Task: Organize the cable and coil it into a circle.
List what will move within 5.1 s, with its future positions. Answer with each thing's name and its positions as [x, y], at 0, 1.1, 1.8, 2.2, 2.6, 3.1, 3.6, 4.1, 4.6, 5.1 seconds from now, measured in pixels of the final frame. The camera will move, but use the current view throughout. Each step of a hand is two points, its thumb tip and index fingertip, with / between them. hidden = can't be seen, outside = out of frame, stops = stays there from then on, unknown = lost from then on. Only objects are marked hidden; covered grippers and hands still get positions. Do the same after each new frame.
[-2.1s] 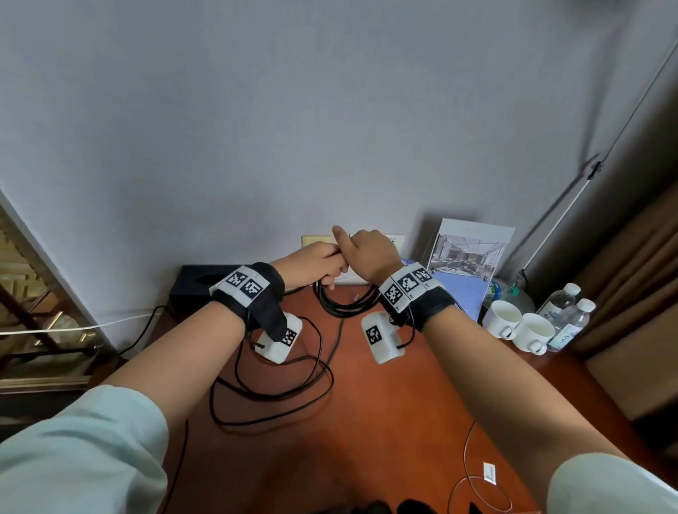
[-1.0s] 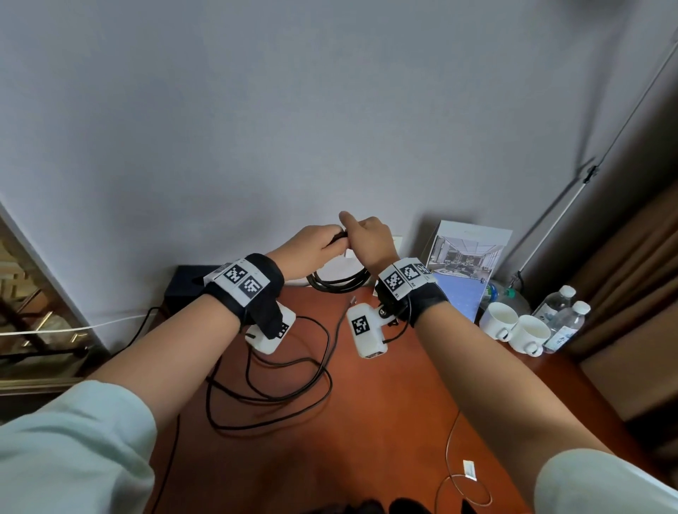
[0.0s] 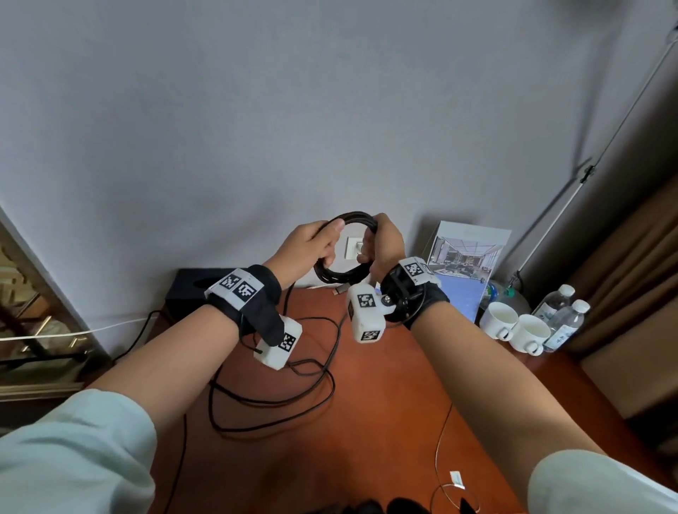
black cable: [342, 278] [331, 292] [343, 277] [344, 278] [346, 283] [347, 286] [349, 285] [349, 297] [347, 304] [349, 294]
left hand: [341, 222]/[329, 247] [352, 235]/[336, 254] [317, 284]/[356, 243] [346, 241]/[349, 256] [342, 217]/[328, 247] [337, 212]/[340, 227] [352, 218]/[340, 245] [363, 241]/[339, 261] [367, 261]/[353, 266] [357, 232]/[341, 252]
right hand: [371, 223]/[369, 234] [349, 210]/[350, 242] [378, 248]/[381, 246] [384, 255]/[383, 251] [380, 244]/[381, 250] [377, 244]/[381, 249] [383, 245]/[385, 247] [383, 217]/[365, 241] [341, 214]/[348, 248] [368, 211]/[363, 245]

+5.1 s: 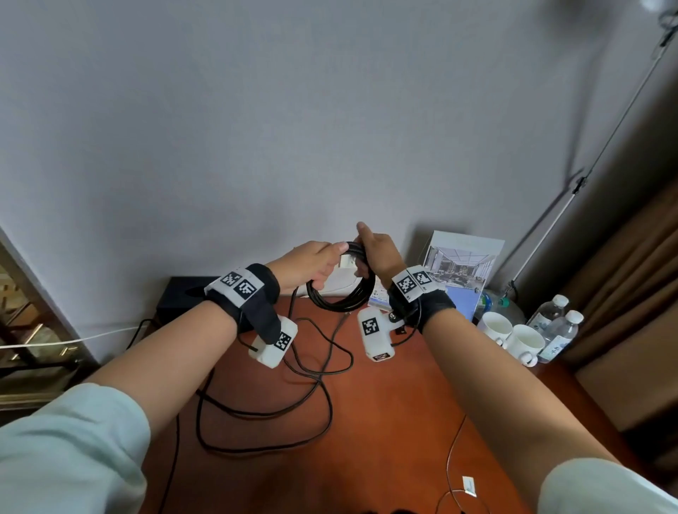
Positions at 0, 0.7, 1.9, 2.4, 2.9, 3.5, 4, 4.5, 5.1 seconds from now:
black cable: [339, 305] [344, 296] [348, 314] [352, 304] [358, 285] [357, 285] [353, 300] [347, 329] [348, 331]
left hand: [347, 243]/[330, 263] [349, 232]/[329, 252] [356, 248]/[345, 277] [366, 233]/[359, 263] [342, 249]/[369, 246] [347, 234]/[342, 249] [344, 245]/[334, 255] [358, 266]/[356, 281] [364, 264]/[341, 286]
right hand: [359, 222]/[353, 255] [376, 231]/[370, 255] [355, 239]/[366, 261] [363, 222]/[368, 250] [388, 263]/[398, 260] [387, 252]/[388, 256] [376, 227]/[383, 254] [354, 248]/[366, 273] [349, 245]/[371, 270]

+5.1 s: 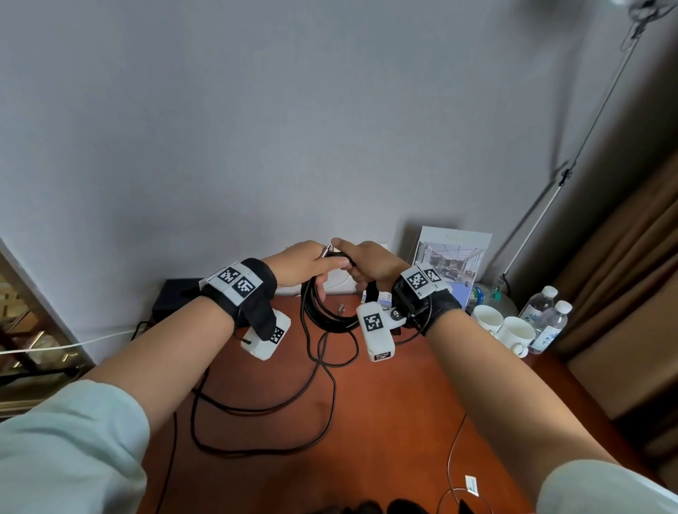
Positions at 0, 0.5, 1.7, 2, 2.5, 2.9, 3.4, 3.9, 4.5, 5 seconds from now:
black cable: [333, 323] [332, 314] [330, 300] [329, 302] [324, 298] [318, 297] [322, 302] [322, 312] [317, 308] [321, 296]
left hand: [347, 259]/[325, 281] [343, 253]/[337, 266] [335, 219]/[323, 255] [348, 235]/[321, 258] [331, 228]/[318, 260] [319, 229]/[329, 253] [327, 236]/[344, 253] [322, 238]/[310, 268] [333, 239]/[307, 262] [326, 251]/[319, 264]
right hand: [332, 240]/[353, 264] [335, 232]/[355, 257] [357, 230]/[355, 247] [346, 217]/[347, 253] [361, 231]/[358, 249] [357, 237]/[359, 253] [360, 254]/[368, 261] [359, 273]/[354, 279] [348, 223]/[335, 259] [358, 242]/[356, 253]

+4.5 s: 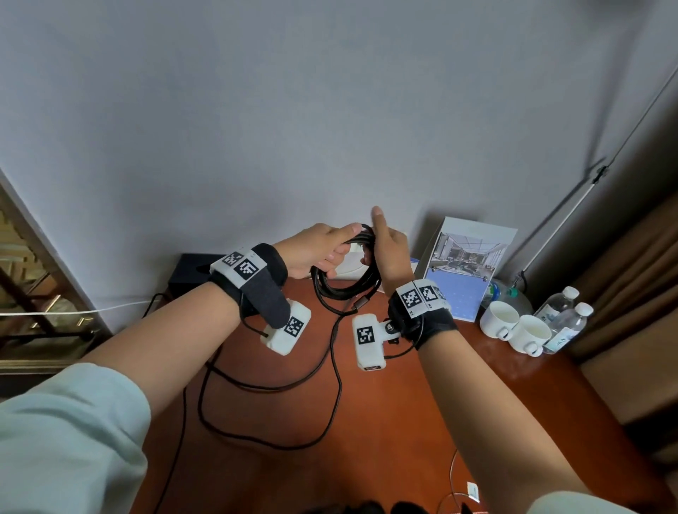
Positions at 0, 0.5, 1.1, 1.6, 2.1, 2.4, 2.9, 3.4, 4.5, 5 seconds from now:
black cable: [341, 294] [345, 282] [344, 293] [345, 276] [343, 280] [341, 287] [333, 313] [342, 292] [347, 285] [345, 295]
left hand: [362, 224]/[335, 246] [354, 236]/[347, 249] [355, 230]/[334, 244] [359, 230]/[360, 240] [359, 224]/[340, 244] [345, 221]/[323, 237] [345, 210]/[330, 251] [348, 235]/[345, 252] [357, 221]/[347, 243] [357, 211]/[349, 245]
right hand: [377, 209]/[362, 245] [384, 229]/[383, 240] [377, 213]/[365, 241] [383, 238]/[385, 240] [380, 258]/[375, 249] [376, 214]/[362, 242] [337, 202]/[348, 255] [363, 214]/[367, 241] [381, 233]/[378, 242] [359, 203]/[359, 239]

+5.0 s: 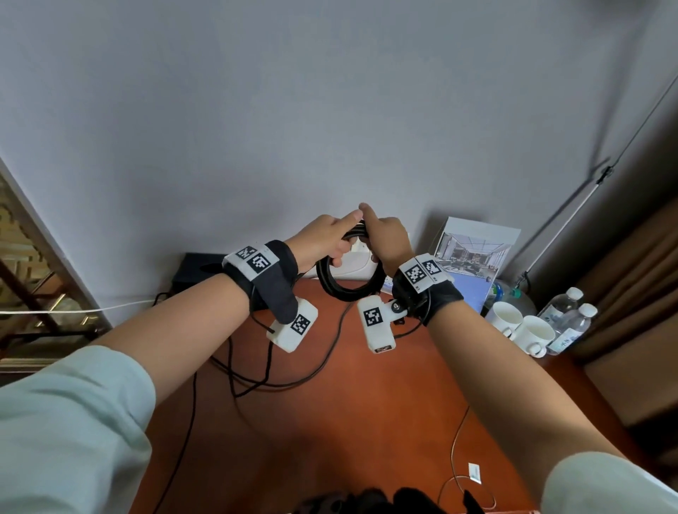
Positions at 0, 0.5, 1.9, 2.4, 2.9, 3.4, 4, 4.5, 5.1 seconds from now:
black cable: [349, 295] [351, 278] [363, 277] [350, 291] [343, 299] [344, 298] [345, 292] [354, 287] [347, 292]
left hand: [361, 210]/[354, 244] [354, 209]/[341, 237] [369, 224]/[369, 234] [357, 232]/[350, 242] [346, 245]/[338, 229] [362, 252]/[356, 222] [350, 241]/[344, 249] [358, 247]/[342, 252] [367, 238]/[346, 247]
right hand: [363, 203]/[363, 238] [383, 241]/[385, 245] [406, 233]/[386, 250] [360, 198]/[370, 241] [337, 210]/[357, 248] [349, 216]/[365, 243] [354, 208]/[357, 246] [376, 218]/[377, 218] [369, 205]/[363, 228]

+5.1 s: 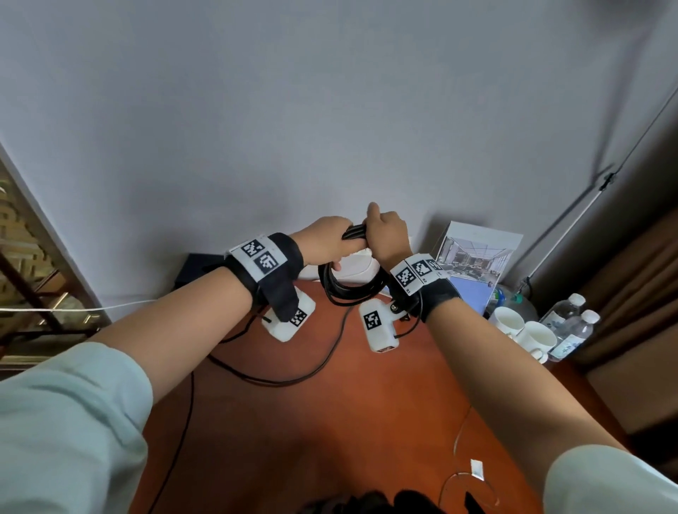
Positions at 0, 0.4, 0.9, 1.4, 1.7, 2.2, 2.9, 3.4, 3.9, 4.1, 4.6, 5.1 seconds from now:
black cable: [349, 294] [349, 285] [346, 291] [342, 288] [345, 292] [345, 292] [342, 294] [349, 284] [354, 284] [358, 283] [354, 298] [362, 285]
left hand: [369, 241]/[348, 249] [361, 212]/[349, 244] [364, 221]/[341, 245] [357, 232]/[337, 254] [363, 240]/[340, 255] [368, 241]/[346, 257] [384, 234]/[374, 254] [371, 289]/[379, 259] [378, 244]/[376, 251] [373, 231]/[352, 239] [356, 262]/[357, 262] [373, 227]/[368, 248]
right hand: [372, 208]/[366, 231] [391, 225]/[380, 236] [368, 199]/[362, 231] [372, 215]/[367, 230] [360, 202]/[356, 239] [364, 202]/[368, 236] [380, 204]/[373, 230] unknown

